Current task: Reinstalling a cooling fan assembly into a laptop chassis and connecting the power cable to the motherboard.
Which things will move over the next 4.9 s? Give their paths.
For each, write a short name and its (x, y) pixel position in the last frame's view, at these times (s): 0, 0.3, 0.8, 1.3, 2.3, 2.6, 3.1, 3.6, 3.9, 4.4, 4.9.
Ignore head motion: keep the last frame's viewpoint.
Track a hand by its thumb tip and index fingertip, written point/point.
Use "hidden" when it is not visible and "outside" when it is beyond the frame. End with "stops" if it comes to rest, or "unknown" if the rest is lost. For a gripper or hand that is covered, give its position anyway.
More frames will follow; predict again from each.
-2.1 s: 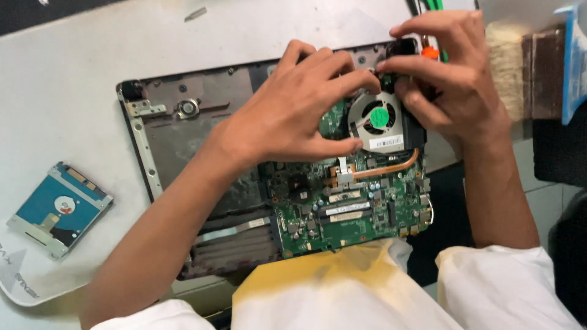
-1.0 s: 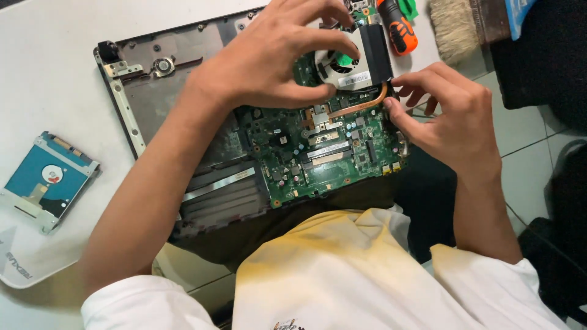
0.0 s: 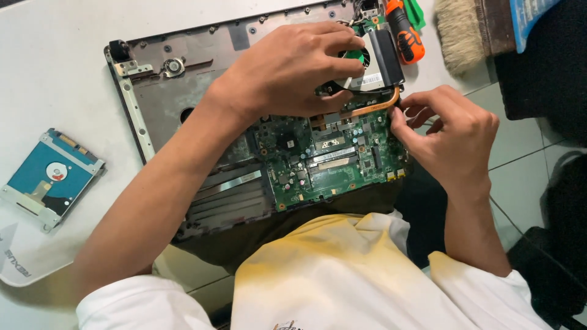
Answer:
cooling fan with copper heat pipe: (361, 63) (365, 63) (360, 60) (360, 68) (354, 61) (354, 61) (348, 60) (354, 63) (354, 63) (355, 67) (351, 68)
thin black and white cable bundle: hidden (354, 25) (351, 24) (359, 29) (349, 21) (348, 24) (342, 22) (346, 23) (345, 24) (343, 29) (338, 29)
left hand: (342, 86)/(352, 72) (343, 92)/(352, 76) (337, 97)/(346, 73) (347, 97)/(377, 82) (342, 93)/(365, 72) (341, 85)/(362, 71) (310, 90)/(344, 65) (318, 89)/(352, 71) (319, 90)/(350, 72) (322, 51)/(305, 46) (306, 60)/(292, 60)
right hand: (399, 110)/(404, 104) (402, 107)/(405, 103) (399, 97)/(402, 92) (391, 104)/(396, 98) (390, 100)/(411, 78) (383, 99)/(388, 85) (364, 91)/(365, 88) (358, 89)/(358, 94) (357, 98)/(365, 92) (361, 102)/(361, 87) (358, 108)/(359, 91)

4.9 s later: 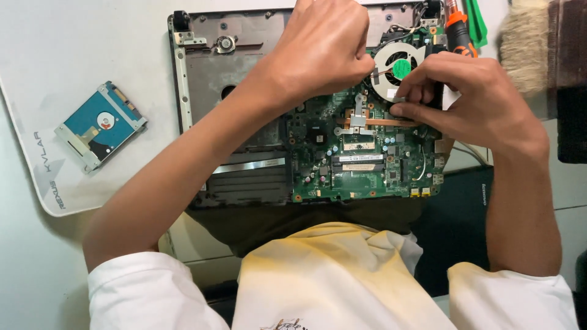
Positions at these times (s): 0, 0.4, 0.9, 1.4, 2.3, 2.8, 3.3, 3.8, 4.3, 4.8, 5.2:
cooling fan with copper heat pipe: (402, 72) (402, 73) (399, 76) (399, 75) (403, 74) (398, 77) (401, 79) (392, 86) (388, 75) (394, 72) (397, 81)
thin black and white cable bundle: (396, 30) (397, 31) (396, 35) (395, 33) (400, 32) (396, 35) (402, 36) (397, 39) (387, 41) (390, 41) (392, 45)
left hand: (356, 57)/(341, 55) (364, 53)/(349, 55) (361, 64)/(349, 69) (363, 58)/(349, 57) (364, 66)/(341, 69) (359, 69)/(354, 71) (354, 75)/(373, 32) (352, 88)/(380, 32) (372, 95)/(371, 25) (380, 90)/(368, 47) (379, 97)/(358, 46)
right hand: (400, 116)/(405, 98) (399, 117)/(408, 99) (397, 118)/(405, 102) (398, 116)/(403, 99) (400, 116)/(406, 99) (397, 117)/(404, 100) (399, 122)/(406, 105) (418, 63)/(421, 41) (403, 55)/(401, 44) (405, 58)/(396, 47) (409, 59)/(402, 47)

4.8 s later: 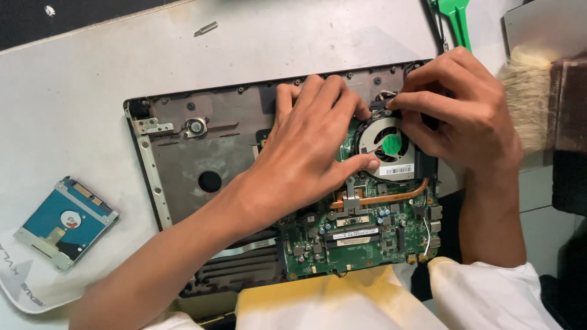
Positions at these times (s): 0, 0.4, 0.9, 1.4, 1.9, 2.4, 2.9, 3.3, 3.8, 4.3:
cooling fan with copper heat pipe: (392, 148) (394, 156) (394, 157) (395, 158) (395, 157) (396, 158) (395, 157) (394, 156) (394, 157) (397, 164)
thin black and white cable bundle: (385, 97) (388, 102) (392, 101) (391, 103) (395, 102) (396, 103) (391, 102) (394, 101) (394, 100) (400, 106)
left hand: (375, 165)/(361, 117) (374, 166)/(349, 115) (374, 166)/(377, 118) (373, 168)/(370, 127) (374, 165)/(372, 127) (375, 167)/(373, 128) (374, 165)/(371, 127) (373, 162)/(369, 127) (374, 164)/(368, 129) (376, 168)/(369, 135)
right hand: (402, 111)/(393, 103) (406, 113)/(399, 102) (408, 115)/(408, 106) (406, 112)/(401, 105) (425, 121)/(410, 117) (426, 110)/(419, 110) (412, 105)/(406, 101) (432, 116)/(418, 107) (420, 121)/(414, 107) (418, 114)/(418, 107)

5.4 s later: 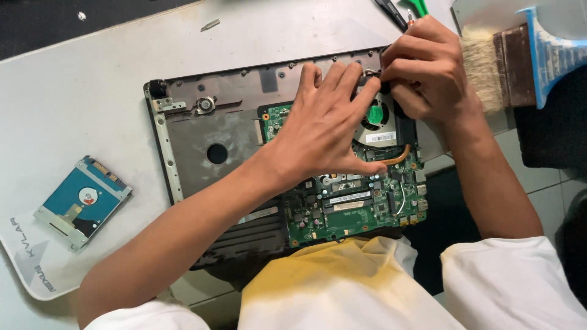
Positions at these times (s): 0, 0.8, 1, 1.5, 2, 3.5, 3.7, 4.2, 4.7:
cooling fan with copper heat pipe: (376, 119) (373, 115) (372, 114) (366, 110) (366, 111) (376, 103) (380, 103) stops
thin black and white cable bundle: (373, 73) (383, 74) (382, 74) (378, 69) (378, 71) (378, 61) stops
left hand: (382, 169)/(370, 76) (376, 154)/(374, 72) (372, 155)/(372, 69) (367, 154)/(356, 80) (372, 153)/(352, 89) (391, 143)/(373, 60) (391, 148)/(375, 68) (343, 111)/(350, 85) (343, 118)/(343, 91)
right hand: (391, 84)/(387, 81) (406, 84)/(388, 78) (396, 78)/(393, 75) (387, 78)/(386, 64) (385, 77)/(384, 63) (389, 147)/(395, 70) (386, 145)/(392, 73) (388, 161)/(396, 78) (372, 142)/(395, 82)

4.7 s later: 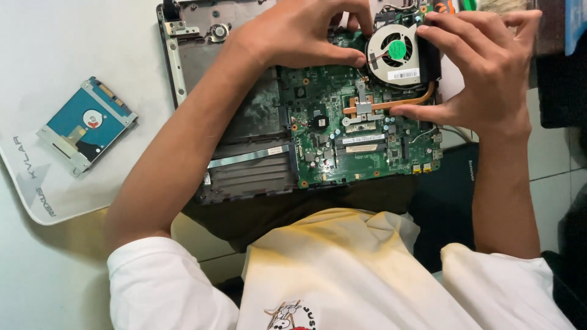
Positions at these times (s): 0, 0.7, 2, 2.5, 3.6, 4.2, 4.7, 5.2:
cooling fan with copper heat pipe: (398, 55) (398, 55) (395, 55) (391, 45) (390, 44) stops
left hand: (360, 65)/(363, 35) (360, 61)/(362, 30) (360, 62)/(358, 31) (351, 55)/(353, 21) (360, 60)/(392, 18) (361, 53)/(390, 0) (356, 55)/(359, 19) (359, 48)/(369, 18)
right hand: (387, 98)/(417, 29) (389, 109)/(418, 34) (429, 79)/(417, 21) (451, 55)/(424, 13) (408, 77)/(409, 75) (399, 71)/(390, 60) (400, 81)/(390, 67) (399, 80)/(390, 66)

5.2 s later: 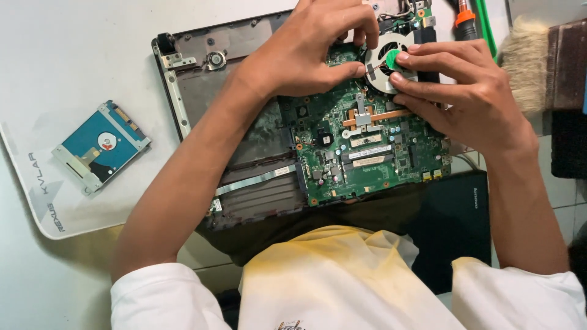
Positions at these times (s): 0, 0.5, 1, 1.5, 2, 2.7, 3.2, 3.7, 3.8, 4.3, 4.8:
left hand: (361, 70)/(370, 43) (363, 84)/(376, 38) (362, 81)/(360, 47) (364, 76)/(364, 53) (357, 65)/(351, 39) (367, 38)/(359, 41) (358, 37)/(361, 43) (358, 35)/(359, 44) (365, 33)/(362, 41) (365, 31)/(369, 39) (365, 39)/(370, 48)

